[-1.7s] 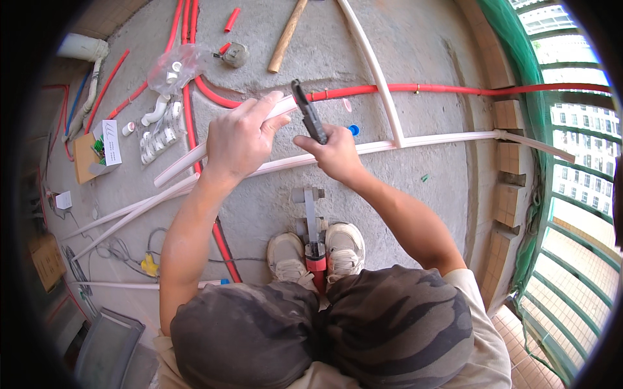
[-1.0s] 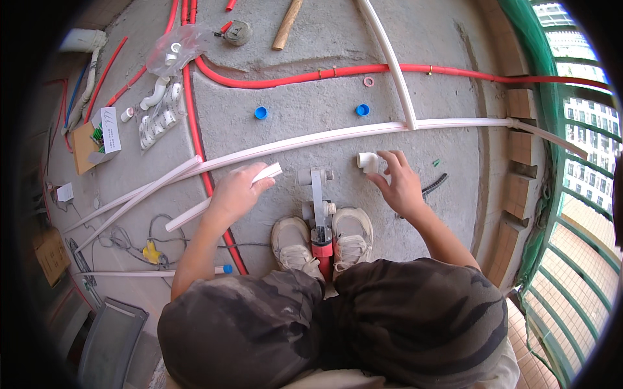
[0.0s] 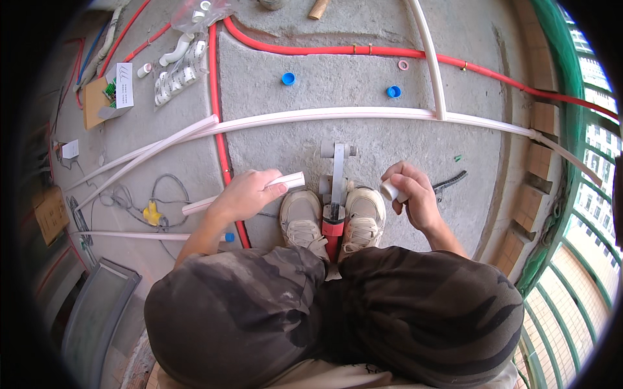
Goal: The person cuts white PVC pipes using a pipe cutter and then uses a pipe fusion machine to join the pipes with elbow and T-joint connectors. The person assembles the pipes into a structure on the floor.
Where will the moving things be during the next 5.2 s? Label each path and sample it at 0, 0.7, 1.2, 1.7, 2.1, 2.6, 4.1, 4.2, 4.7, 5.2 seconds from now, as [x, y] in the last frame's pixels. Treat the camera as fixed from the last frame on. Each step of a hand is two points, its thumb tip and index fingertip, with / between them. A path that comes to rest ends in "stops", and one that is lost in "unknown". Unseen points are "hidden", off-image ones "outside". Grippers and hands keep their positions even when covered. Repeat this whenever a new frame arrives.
short white pipe with red stripe: [243, 194] [244, 127] [264, 141] [240, 189] [245, 186] [250, 180] [254, 184] [254, 185] [258, 188] [260, 188]
white elbow fitting: [392, 191] [362, 200] [356, 190] [373, 191] [374, 185] [378, 176] [362, 191] [362, 190] [363, 196] [364, 198]
left hand: [285, 190]/[279, 184] [307, 153]/[310, 144] [320, 166]/[313, 142] [290, 199]/[276, 188] [293, 196]/[282, 181] [301, 194]/[293, 172] [297, 195]/[285, 186] [297, 195]/[285, 186] [298, 201]/[287, 191] [300, 200]/[290, 190]
right hand: [393, 178]/[384, 183] [360, 177]/[344, 177] [347, 176]/[343, 153] [375, 193]/[365, 184] [378, 184]/[367, 181] [380, 176]/[369, 170] [361, 193]/[360, 202] [361, 192]/[361, 202] [362, 201]/[366, 205] [361, 204]/[361, 208]

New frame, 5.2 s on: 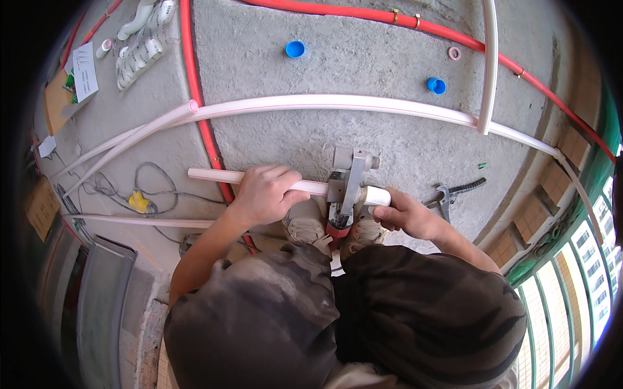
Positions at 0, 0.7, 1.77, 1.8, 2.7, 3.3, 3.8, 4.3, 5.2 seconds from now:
short white pipe with red stripe: [258, 181] [259, 176] [247, 196] [246, 196] [249, 195] [248, 200] stops
white elbow fitting: [377, 197] [376, 200] [371, 210] [370, 210] [379, 203] [384, 218] [377, 216] stops
red and grey pipe fusion machine: [345, 202] [345, 203] [339, 211] [339, 211] [349, 207] [353, 217] [349, 216] stops
left hand: [306, 197]/[293, 184] [309, 198]/[294, 187] [296, 213]/[289, 196] [296, 214]/[289, 197] [295, 212]/[270, 200] [295, 220]/[272, 209] [298, 221]/[278, 206] [300, 222]/[281, 207] [304, 223]/[286, 204]
right hand: [374, 208]/[372, 206] [370, 213]/[372, 204] [366, 231]/[365, 206] [366, 231]/[365, 206] [367, 227]/[359, 215] [369, 240]/[359, 228] [361, 238]/[355, 228] [360, 239]/[352, 229] [359, 239]/[350, 226]

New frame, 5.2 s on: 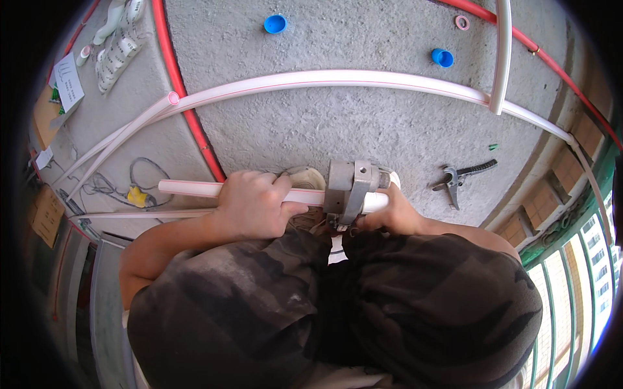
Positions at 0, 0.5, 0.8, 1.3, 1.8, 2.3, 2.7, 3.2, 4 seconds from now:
short white pipe with red stripe: [241, 193] [241, 192] [244, 192] [244, 197] [245, 201] [242, 198] [242, 183] stops
white elbow fitting: [375, 202] [375, 200] [381, 196] [378, 194] [381, 200] [375, 189] [372, 184] stops
red and grey pipe fusion machine: [347, 205] [350, 203] [354, 199] [353, 198] [353, 203] [346, 200] [344, 195] stops
left hand: [300, 210]/[280, 191] [306, 208]/[281, 193] [311, 208]/[285, 192] [312, 209]/[285, 195] [314, 213]/[287, 197] [314, 206]/[285, 191] [312, 192]/[281, 179] [304, 190]/[292, 179] [313, 190]/[295, 178]
right hand: [360, 225]/[351, 211] [363, 220]/[354, 208] [367, 221]/[354, 205] [368, 217]/[356, 203] [369, 223]/[358, 211] [370, 212]/[360, 204] [368, 205]/[367, 201] [366, 207]/[363, 203] [369, 200]/[368, 180]

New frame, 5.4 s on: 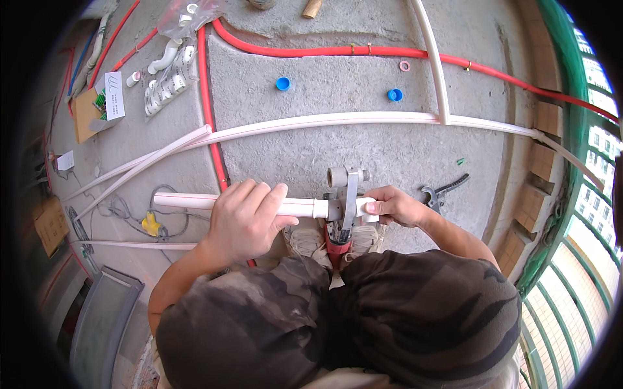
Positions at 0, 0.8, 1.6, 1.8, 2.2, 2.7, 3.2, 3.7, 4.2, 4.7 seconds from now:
short white pipe with red stripe: [240, 204] [257, 200] [258, 203] [255, 203] [250, 204] [244, 204] [240, 208] [194, 111] [148, 229] [157, 206]
white elbow fitting: [367, 208] [410, 196] [394, 214] [393, 218] [390, 221] [390, 219] [386, 219] [398, 190] [348, 238] [351, 236]
red and grey pipe fusion machine: [344, 220] [337, 248] stops
left hand: [292, 223]/[282, 186] [324, 222]/[299, 189] [326, 221]/[305, 193] [328, 224]/[307, 190] [320, 223]/[310, 195] [320, 223]/[311, 200] [323, 226]/[311, 202] [298, 269]/[184, 314] [88, 323]/[170, 290] [92, 285]/[190, 275]
right hand: [364, 207]/[359, 214] [397, 218]/[403, 183] [373, 241]/[384, 197] [371, 242]/[383, 198] [370, 242]/[378, 197] [368, 241]/[380, 199] [367, 242]/[375, 202] [362, 218]/[383, 161] [317, 247]/[318, 229] [323, 242]/[326, 226]

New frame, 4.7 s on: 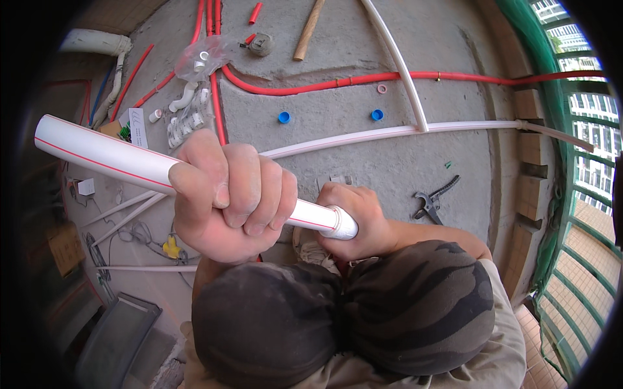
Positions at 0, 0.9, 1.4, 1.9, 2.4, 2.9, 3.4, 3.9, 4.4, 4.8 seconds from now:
short white pipe with red stripe: [195, 179] [197, 180] [215, 134] [278, 102] [276, 88] [280, 103] [286, 97] [281, 109] [201, 149] [201, 197]
white elbow fitting: [342, 224] [340, 225] [332, 208] [343, 214] [333, 193] [336, 204] [329, 193] [345, 224] [344, 206] [343, 221]
left hand: [160, 177]/[215, 196] [191, 192]/[221, 197] [239, 122]/[248, 155] [337, 127]/[306, 147] [330, 85]/[306, 116] [307, 100]/[298, 122] [313, 94]/[301, 108] [331, 157]/[306, 159] [278, 193]/[267, 172] [234, 222]/[245, 215]
right hand: [319, 233]/[319, 214] [313, 236]/[316, 221] [303, 224]/[310, 205] [339, 243]/[324, 229] [316, 214]/[319, 194] [314, 222]/[325, 202] [303, 211]/[316, 190] [322, 243]/[326, 207] [320, 209]/[332, 182] [317, 238]/[319, 224]

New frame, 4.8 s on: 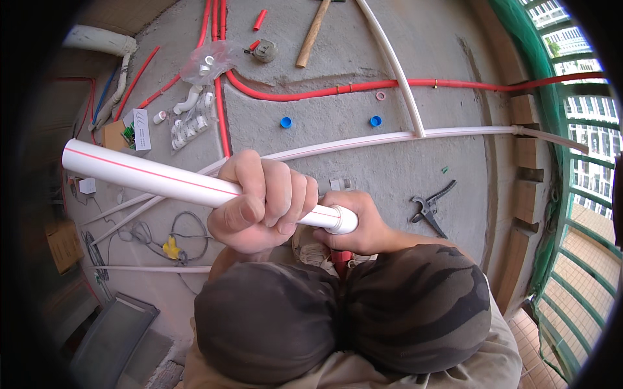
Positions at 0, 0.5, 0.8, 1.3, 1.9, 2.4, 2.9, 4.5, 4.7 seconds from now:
short white pipe with red stripe: [209, 192] [200, 212] [197, 221] [205, 183] [298, 100] [304, 118] [289, 107] [245, 116] [241, 118]
white elbow fitting: [344, 221] [344, 225] [342, 227] [344, 219] [337, 205] [346, 232] [322, 205] [319, 238] [319, 239]
left hand: [243, 211]/[252, 208] [272, 257]/[264, 233] [273, 269]/[260, 240] [290, 230]/[278, 209] [320, 85]/[311, 112] [347, 169]/[323, 176] [315, 100]/[304, 115] [318, 219]/[303, 205] [318, 223]/[303, 210]
right hand: [318, 237]/[320, 223] [321, 242]/[324, 228] [318, 243]/[324, 229] [319, 238]/[321, 223] [324, 220]/[320, 209] [336, 261]/[330, 240] [303, 225]/[308, 207] [326, 240]/[306, 215] [330, 235]/[305, 216]

